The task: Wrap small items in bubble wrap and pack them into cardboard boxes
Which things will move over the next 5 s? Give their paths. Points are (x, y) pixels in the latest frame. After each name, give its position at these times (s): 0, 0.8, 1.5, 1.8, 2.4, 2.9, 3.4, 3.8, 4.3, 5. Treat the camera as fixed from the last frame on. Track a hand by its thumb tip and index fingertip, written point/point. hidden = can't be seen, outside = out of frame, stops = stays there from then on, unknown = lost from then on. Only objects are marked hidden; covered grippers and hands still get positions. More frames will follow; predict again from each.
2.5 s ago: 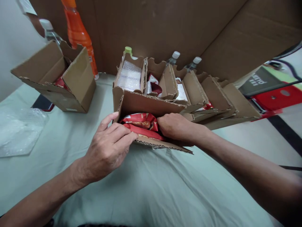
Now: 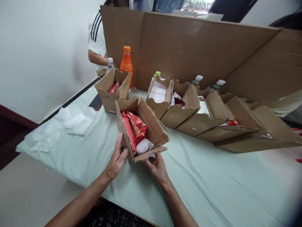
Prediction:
open cardboard box with red snack packets: (138, 131) (135, 100) (137, 96) stops
open cardboard box with red and white snack packets: (113, 90) (113, 90) (113, 90) (113, 90) (114, 115) (130, 143) (147, 141) (163, 133) (171, 133) (174, 132)
right hand: (142, 156)/(146, 148) (136, 137)/(143, 124) (137, 138)/(137, 130) (138, 137)/(136, 133) (146, 137)/(143, 133) (151, 180)/(155, 161) (151, 168)/(157, 156) (166, 156)/(170, 153) (172, 155)/(173, 153) (171, 154)/(173, 153)

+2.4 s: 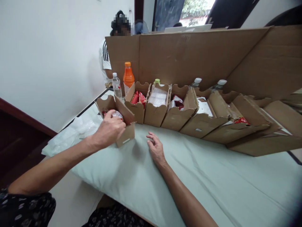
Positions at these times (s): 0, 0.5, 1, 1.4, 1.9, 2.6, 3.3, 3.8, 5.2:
open cardboard box with red and white snack packets: (117, 120) (133, 146) (148, 142) (165, 135) (171, 133) (173, 133) (165, 134) stops
clear bubble wrap sheet: hidden hidden hidden hidden hidden (80, 123) (153, 195) (154, 182) (144, 175)
left hand: (126, 129)/(124, 133) (94, 113)/(92, 108) (120, 134)/(124, 134) (135, 131)/(140, 129) (137, 142)/(139, 139) (82, 124)/(83, 124) (151, 201)/(146, 201) (133, 167)/(130, 169) (134, 159)/(126, 173)
right hand: (147, 140)/(145, 137) (154, 181)/(158, 164) (153, 170)/(159, 158) (169, 159)/(174, 156) (175, 158)/(177, 156) (174, 157)/(177, 156) (166, 219)/(174, 177) (178, 189)/(176, 185) (157, 185)/(153, 188)

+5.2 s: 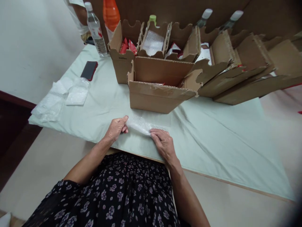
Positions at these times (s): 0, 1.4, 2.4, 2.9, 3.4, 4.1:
clear bubble wrap sheet: (140, 127) (143, 131) (141, 131) (143, 133) (141, 130) (143, 132)
left hand: (129, 115)/(123, 128) (129, 122)/(130, 121) (139, 136)/(129, 116) (129, 147)/(127, 131) (126, 113)/(122, 103) (132, 101)/(130, 88)
right hand: (151, 133)/(148, 135) (162, 135)/(159, 137) (148, 139)/(153, 140) (153, 115)/(150, 116) (165, 119)/(167, 114) (172, 116)/(175, 108)

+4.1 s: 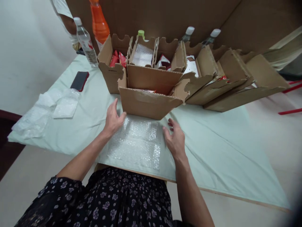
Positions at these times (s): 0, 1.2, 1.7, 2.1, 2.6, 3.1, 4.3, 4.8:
clear bubble wrap sheet: (136, 144) (137, 143) (140, 148) (143, 149) (142, 147) (140, 152) (137, 143) (136, 142)
left hand: (124, 113)/(120, 99) (124, 157)/(126, 142) (117, 152)/(120, 150) (121, 143)/(121, 145) (121, 141)/(118, 139) (120, 135)/(121, 134) (130, 154)/(133, 145) (127, 160)/(131, 150)
right hand: (164, 126)/(167, 117) (162, 165)/(155, 156) (163, 164)/(158, 162) (160, 158)/(164, 150) (161, 149)/(164, 142) (157, 160)/(161, 145) (152, 168)/(157, 154) (142, 162)/(134, 156)

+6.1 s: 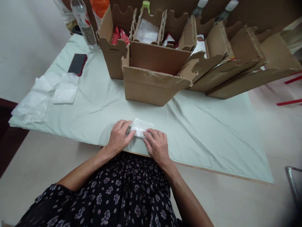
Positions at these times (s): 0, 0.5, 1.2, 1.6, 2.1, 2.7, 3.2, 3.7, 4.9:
open cardboard box with red and white snack packets: (156, 76) (156, 76) (156, 76) (157, 74) (157, 72) (156, 78) (128, 90) (126, 95) (91, 58)
clear bubble wrap sheet: (141, 129) (139, 135) (202, 99) (172, 72) (171, 74) (169, 76) (146, 87) (139, 97) (103, 68)
left hand: (133, 130)/(133, 124) (140, 136)/(142, 133) (148, 92)/(157, 69) (142, 82)/(149, 79) (143, 80)/(150, 77) (142, 86)/(134, 76) (116, 108)/(112, 99) (105, 104)/(102, 96) (94, 82)/(89, 74)
right hand: (145, 137)/(142, 133) (146, 141)/(147, 129) (209, 99)/(208, 93) (179, 70)/(177, 73) unknown

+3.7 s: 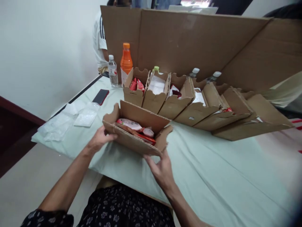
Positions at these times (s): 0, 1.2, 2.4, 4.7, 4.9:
open cardboard box with red and white snack packets: (137, 129) (113, 97) (117, 87) stops
clear bubble wrap sheet: (148, 132) (120, 103) hidden hidden hidden
left hand: (119, 135)/(116, 126) (111, 113)/(109, 106) (116, 107)/(111, 101) (134, 147)/(135, 139) (135, 146)/(136, 137)
right hand: (145, 154)/(151, 141) (121, 127)/(125, 113) (122, 127)/(121, 118) unknown

